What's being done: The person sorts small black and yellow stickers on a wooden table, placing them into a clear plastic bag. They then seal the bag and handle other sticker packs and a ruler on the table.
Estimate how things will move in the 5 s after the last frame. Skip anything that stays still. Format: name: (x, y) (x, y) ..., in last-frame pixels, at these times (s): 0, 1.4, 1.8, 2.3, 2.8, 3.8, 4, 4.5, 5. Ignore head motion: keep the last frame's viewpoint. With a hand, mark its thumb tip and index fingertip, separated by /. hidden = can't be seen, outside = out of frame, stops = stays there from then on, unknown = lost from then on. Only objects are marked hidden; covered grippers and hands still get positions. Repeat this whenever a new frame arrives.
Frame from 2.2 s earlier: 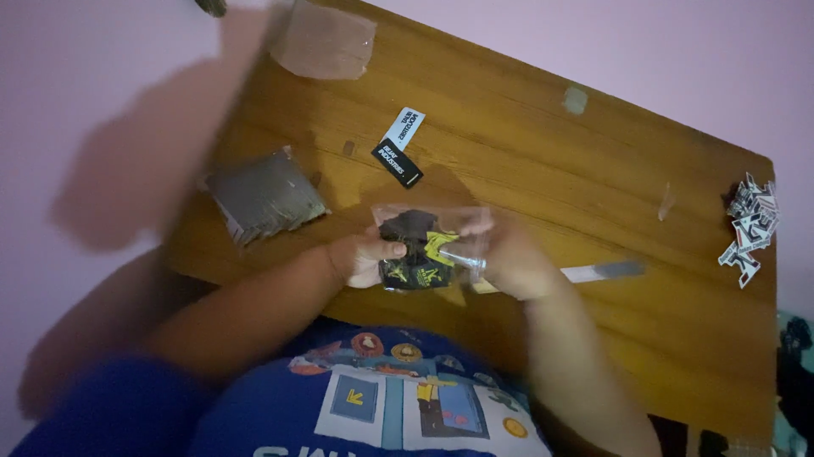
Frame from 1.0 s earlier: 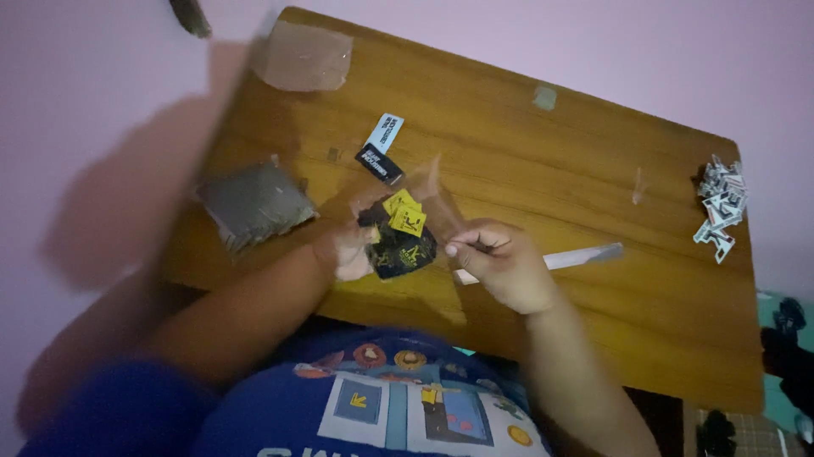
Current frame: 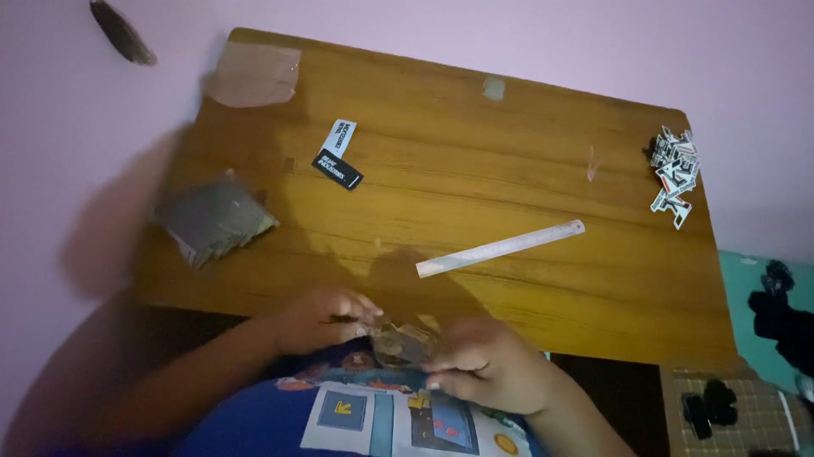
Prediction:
clear bag of black and yellow stickers: (404, 343) (388, 337) (390, 335) (397, 343) (418, 348) stops
left hand: (363, 330)/(374, 324) (384, 348)/(379, 342) (381, 343)/(375, 342) (388, 345)/(385, 345) (409, 361)/(399, 360) (420, 370)/(404, 362) (417, 353)/(401, 356) (430, 366)/(415, 362) (422, 353)/(410, 349)
right hand: (427, 387)/(420, 377) (386, 351)/(379, 350) (386, 350)/(386, 352) (406, 349)/(433, 363) (431, 363)/(430, 366) (425, 364)/(426, 380) (418, 364)/(412, 361) (429, 348)/(422, 347) (424, 361)/(415, 340)

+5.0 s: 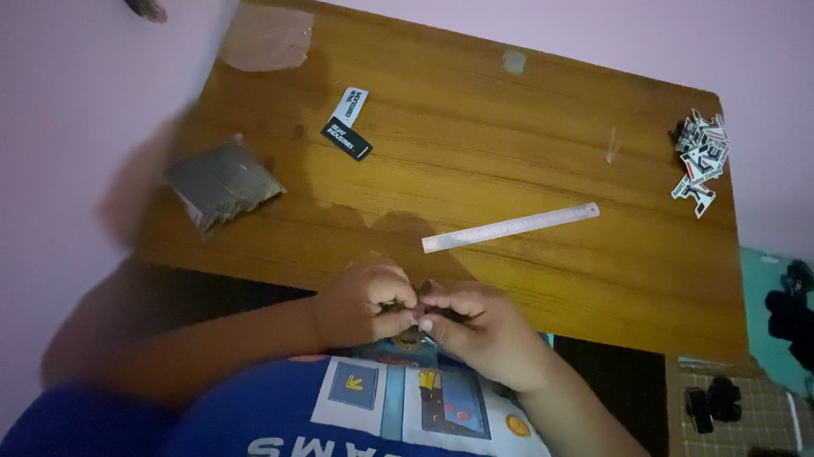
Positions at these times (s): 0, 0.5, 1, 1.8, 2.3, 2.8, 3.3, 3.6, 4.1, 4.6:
left hand: (419, 318)/(408, 315) (421, 314)/(421, 309) (416, 308)/(416, 300) (417, 309)/(418, 315) (418, 312)/(411, 311) (416, 314)/(417, 313) (417, 314)/(404, 313) (421, 319)/(414, 319) (427, 314)/(424, 317) (437, 301)/(430, 298)
right hand: (421, 325)/(413, 304) (419, 327)/(414, 326) (439, 303)/(439, 313) (418, 312)/(407, 305) (423, 312)/(418, 312) (434, 313)/(426, 304) (419, 327)/(413, 318) (428, 326)/(431, 325) (433, 313)/(427, 314) (438, 299)/(436, 310)

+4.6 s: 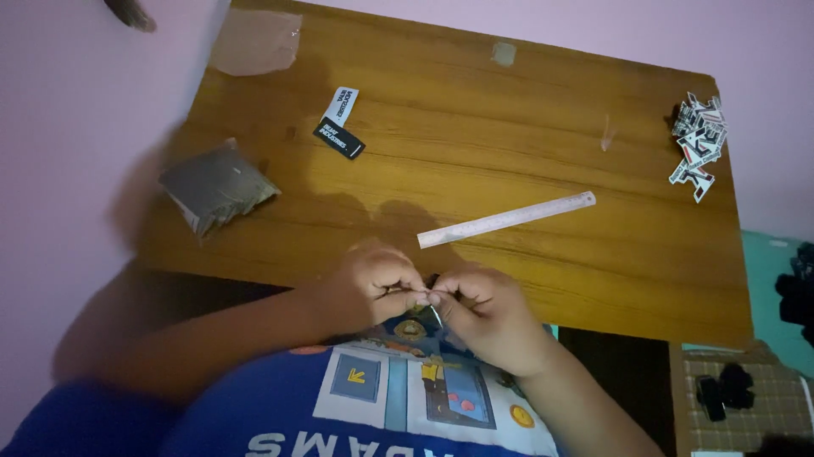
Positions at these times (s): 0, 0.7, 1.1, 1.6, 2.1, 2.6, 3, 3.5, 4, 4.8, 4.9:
clear bag of black and yellow stickers: (426, 305) (428, 303) (428, 306) (428, 307) (433, 293) (429, 286) (424, 281) (415, 277) (433, 251) (426, 270) (425, 271)
thin clear adhesive backing strip: hidden hidden hidden hidden (444, 286) (518, 265) (543, 282) hidden hidden hidden hidden
left hand: (429, 295)/(423, 292) (416, 287)/(416, 279) (427, 300)/(424, 297) (428, 297)/(423, 292) (415, 289)/(414, 284) (393, 279)/(390, 281) (382, 262)/(385, 258) (387, 296)/(386, 231) (410, 250)/(416, 234) (380, 286)/(399, 289) (384, 288)/(405, 281)
right hand: (431, 293)/(429, 305) (443, 280)/(443, 292) (426, 296)/(431, 295) (437, 291)/(444, 311) (462, 284)/(463, 298) (575, 234)/(576, 248) (552, 258)/(549, 232) (449, 285)/(441, 276) (476, 250)/(459, 242) (460, 258)/(450, 275) (457, 257)/(448, 275)

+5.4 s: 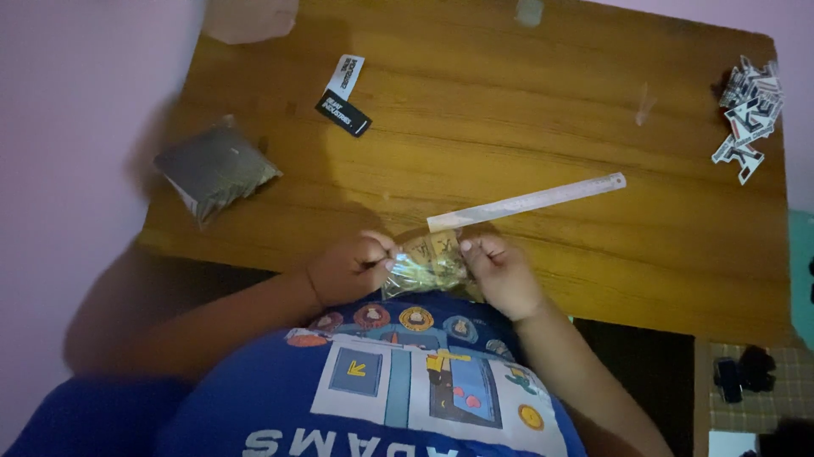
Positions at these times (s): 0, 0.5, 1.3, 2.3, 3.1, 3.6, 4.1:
clear bag of black and yellow stickers: (426, 264) (426, 264) (429, 261) (412, 241) (566, 205) (576, 176) (609, 99)
left hand: (397, 265)/(375, 279) (385, 270)/(369, 275) (382, 283)/(418, 270) (387, 236)/(401, 219) (312, 191)/(326, 209) (340, 273)/(332, 277) (253, 218)/(219, 171)
right hand: (463, 244)/(464, 262) (458, 241)/(458, 252) (453, 231)/(460, 242) (419, 265)/(421, 240) (593, 222)/(573, 204) (601, 173)/(560, 145) (526, 159)/(539, 157)

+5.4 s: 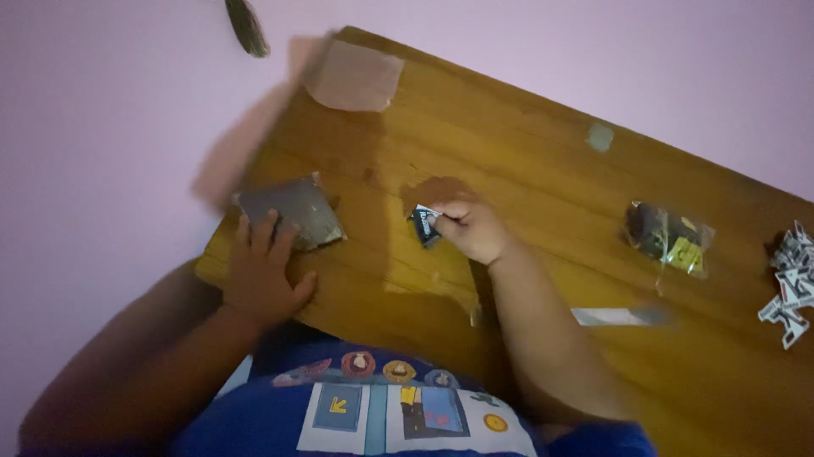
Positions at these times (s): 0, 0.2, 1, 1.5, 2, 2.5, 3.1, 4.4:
clear bag of black and yellow stickers: (668, 237) (668, 237) (668, 237) (668, 237) (674, 221) (710, 233) stops
clear pack of dark rectangular stickers: (293, 213) (293, 213) (293, 213) (293, 213) (297, 213) (333, 221) (460, 258) (420, 337)
black sticker with white lettering: (425, 230) (434, 257) (473, 276) (375, 274) (265, 229) (295, 203) (376, 208) (403, 221)
white sticker with black lettering: (427, 220) (431, 243) (438, 276) (384, 274) (272, 225) (308, 204) (390, 216) (427, 208)
left hand: (313, 274)/(295, 226) (321, 269)/(297, 224) (435, 278)/(433, 262) (384, 283)/(387, 273) (279, 230)/(277, 219) (309, 212)/(304, 202) (386, 222)/(387, 187) (418, 327)/(420, 302)
right hand: (424, 219)/(421, 208) (438, 242)/(426, 230) (474, 260)/(467, 255) (435, 273)/(439, 257) (651, 234)/(686, 206) (425, 263)/(432, 221) (470, 271)/(501, 217) (474, 335)/(477, 325)

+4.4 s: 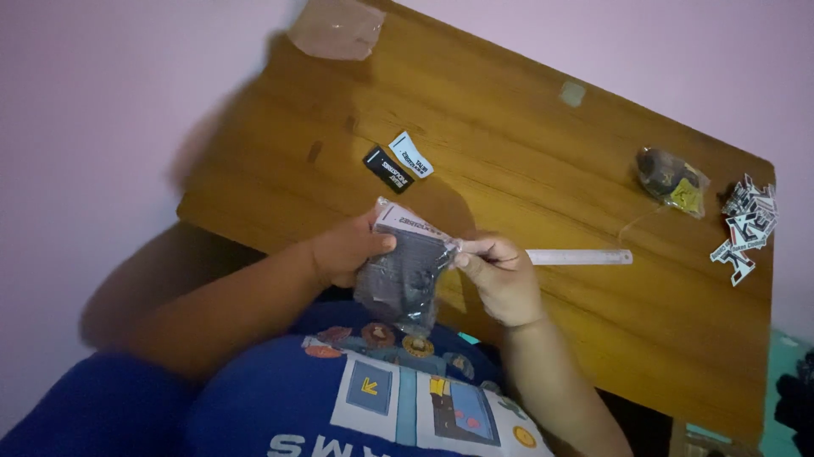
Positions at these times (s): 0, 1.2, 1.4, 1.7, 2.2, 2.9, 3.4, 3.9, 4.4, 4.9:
clear pack of dark rectangular stickers: (404, 267) (390, 253) (386, 226) (387, 222) (399, 231) (408, 236) (409, 232) (416, 245) (417, 253) (421, 260)
left hand: (403, 249)/(405, 228) (394, 202)/(407, 228) (396, 197)/(410, 223) (401, 201)/(415, 227) (401, 210)/(412, 242) (401, 202)/(425, 227) (397, 201)/(424, 223) (393, 204)/(422, 222) (392, 215)/(409, 230) (391, 228)/(412, 241)
right hand: (455, 256)/(458, 248) (409, 239)/(403, 237) (394, 254)/(400, 224) (395, 248)/(405, 228) (408, 239)/(413, 238) (418, 245)/(425, 246) (411, 251)/(415, 236) (444, 252)/(446, 250) (490, 268)/(480, 257) (434, 266)/(448, 217)

